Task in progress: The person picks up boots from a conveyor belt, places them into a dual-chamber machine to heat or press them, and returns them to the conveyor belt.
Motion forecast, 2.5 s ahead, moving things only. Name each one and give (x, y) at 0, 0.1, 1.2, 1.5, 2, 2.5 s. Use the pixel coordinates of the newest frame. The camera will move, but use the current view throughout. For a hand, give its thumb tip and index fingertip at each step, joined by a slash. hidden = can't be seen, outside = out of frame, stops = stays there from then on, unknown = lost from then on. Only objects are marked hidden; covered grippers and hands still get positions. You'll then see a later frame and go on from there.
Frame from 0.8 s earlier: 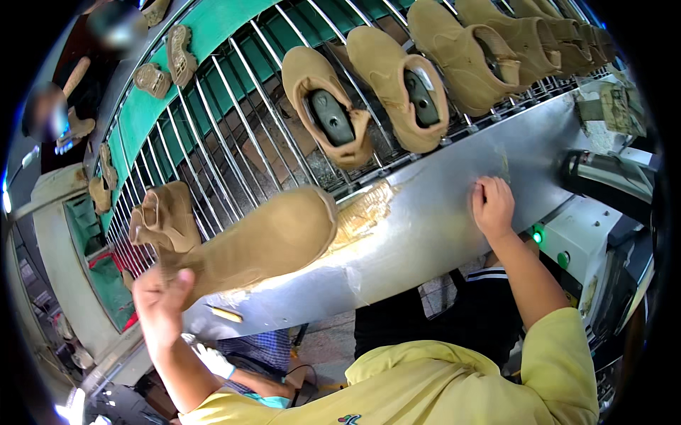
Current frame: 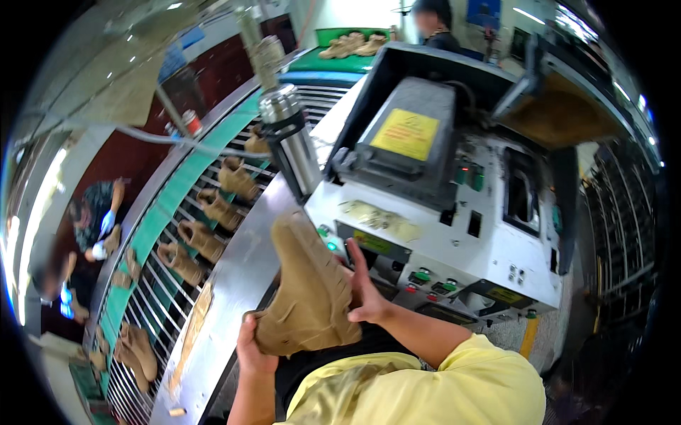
tan suede boot: (308, 292) (353, 274) (546, 184) (528, 187) stops
left hand: (247, 317)/(260, 309) (290, 297)/(305, 289) (240, 303)/(242, 302) (240, 303)/(241, 301) (251, 299)/(252, 298) (440, 299)/(440, 299)
right hand: (346, 316)/(345, 241) (378, 301)/(388, 235) (545, 158)/(562, 146) (522, 162)/(538, 154) (522, 174)/(536, 171) (541, 318)/(536, 324)

